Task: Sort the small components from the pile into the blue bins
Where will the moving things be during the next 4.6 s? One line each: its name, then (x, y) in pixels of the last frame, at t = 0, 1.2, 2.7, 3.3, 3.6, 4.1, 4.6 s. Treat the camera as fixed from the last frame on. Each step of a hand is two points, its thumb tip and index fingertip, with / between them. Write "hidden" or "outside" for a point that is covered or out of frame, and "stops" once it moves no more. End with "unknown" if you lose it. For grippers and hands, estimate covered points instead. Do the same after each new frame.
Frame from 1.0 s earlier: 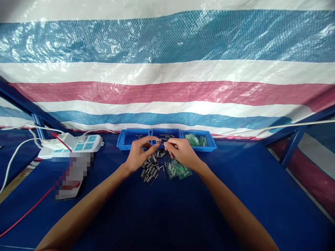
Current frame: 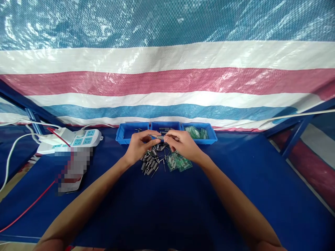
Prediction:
left hand: (160, 141)/(160, 136) (154, 132)/(158, 129) (157, 135)/(160, 135) (158, 135)/(159, 132) (157, 134)/(160, 132) (158, 135)/(160, 136) (158, 135)/(160, 139)

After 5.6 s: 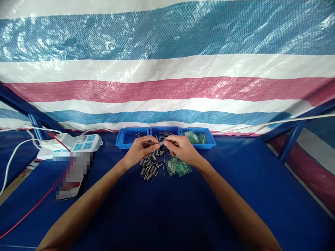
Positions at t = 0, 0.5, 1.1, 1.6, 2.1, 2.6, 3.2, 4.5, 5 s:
small black capacitor with wire leads: (161, 143) (161, 144) (160, 143) (160, 142) (160, 143) (159, 142) (158, 139) (155, 137) (155, 137)
left hand: (160, 146)/(158, 147) (160, 149)/(158, 147) (159, 148)/(158, 147) (157, 145)/(159, 142) (158, 146)/(159, 146) (156, 141)/(157, 140) (157, 140)/(156, 133) (154, 137)/(155, 139) (155, 137)/(155, 138)
right hand: (164, 142)/(163, 147) (164, 143)/(163, 149) (163, 143)/(162, 149) (163, 143)/(164, 144) (162, 144)/(163, 146) (160, 147)/(165, 153) (162, 146)/(159, 144) (172, 132)/(176, 140) (173, 153)/(172, 154)

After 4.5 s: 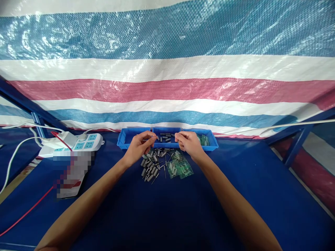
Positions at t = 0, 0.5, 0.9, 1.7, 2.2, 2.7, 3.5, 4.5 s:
small black capacitor with wire leads: (158, 138) (157, 138) (157, 138) (162, 145) (162, 147) (164, 151) (161, 146) (166, 137)
left hand: (156, 137)/(157, 139) (157, 138)/(157, 139) (158, 141)/(158, 140) (162, 146)/(163, 146) (161, 147)/(162, 150) (165, 156)/(163, 160) (161, 145)/(161, 142) (157, 137)/(163, 132)
right hand: (175, 133)/(178, 142) (175, 155)/(173, 156) (173, 152)/(174, 155) (164, 146)/(168, 157) (166, 147)/(169, 158) (165, 143)/(173, 156) (161, 149)/(169, 161) (170, 137)/(173, 149)

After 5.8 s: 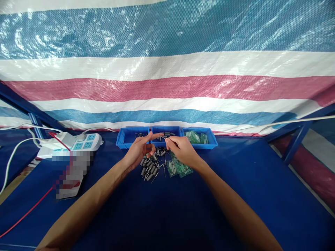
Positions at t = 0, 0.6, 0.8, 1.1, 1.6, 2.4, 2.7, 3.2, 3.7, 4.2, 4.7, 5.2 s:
small black capacitor with wire leads: (164, 138) (162, 144) (161, 149) stops
left hand: (153, 132)/(163, 135) (159, 143)/(157, 140) (159, 149)/(157, 144) (159, 152)/(157, 146) (161, 156)/(162, 155) (162, 152)/(161, 151) (161, 151)/(163, 152) (161, 152)/(160, 152) (160, 155)/(161, 156) (159, 150)/(161, 151) (158, 152)/(160, 155) (161, 153)/(161, 154)
right hand: (166, 139)/(170, 151) (165, 143)/(171, 154) (164, 148)/(173, 157) (164, 153)/(178, 159) (164, 153)/(177, 158) (165, 140)/(174, 150) (167, 140)/(173, 152) (165, 141)/(171, 152) (165, 145)/(171, 153) (165, 141)/(170, 150) (166, 143)/(168, 152) (163, 144)/(170, 154)

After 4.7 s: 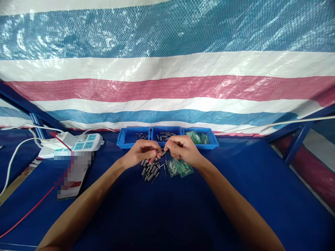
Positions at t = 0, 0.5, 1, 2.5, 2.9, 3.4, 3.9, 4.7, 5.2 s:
small black capacitor with wire leads: (163, 151) (164, 151) (163, 152) (162, 148) stops
left hand: (159, 152)/(161, 155) (162, 153)/(161, 154) (160, 154)/(162, 154) (156, 147)/(160, 149) (158, 146)/(159, 150) (156, 146)/(161, 148) stops

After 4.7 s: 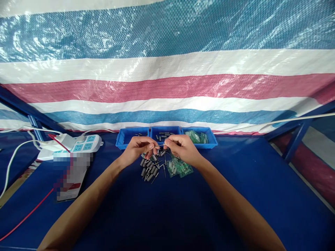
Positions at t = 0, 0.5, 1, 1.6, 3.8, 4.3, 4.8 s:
small black capacitor with wire leads: (161, 146) (161, 146) (161, 146) (161, 146) (153, 137) (156, 138) (158, 142)
left hand: (155, 145)/(158, 148) (155, 144)/(159, 147) (155, 144)/(159, 148) (155, 145)/(159, 148) (149, 134)/(151, 136) (152, 136)/(153, 139) (155, 140)/(155, 142)

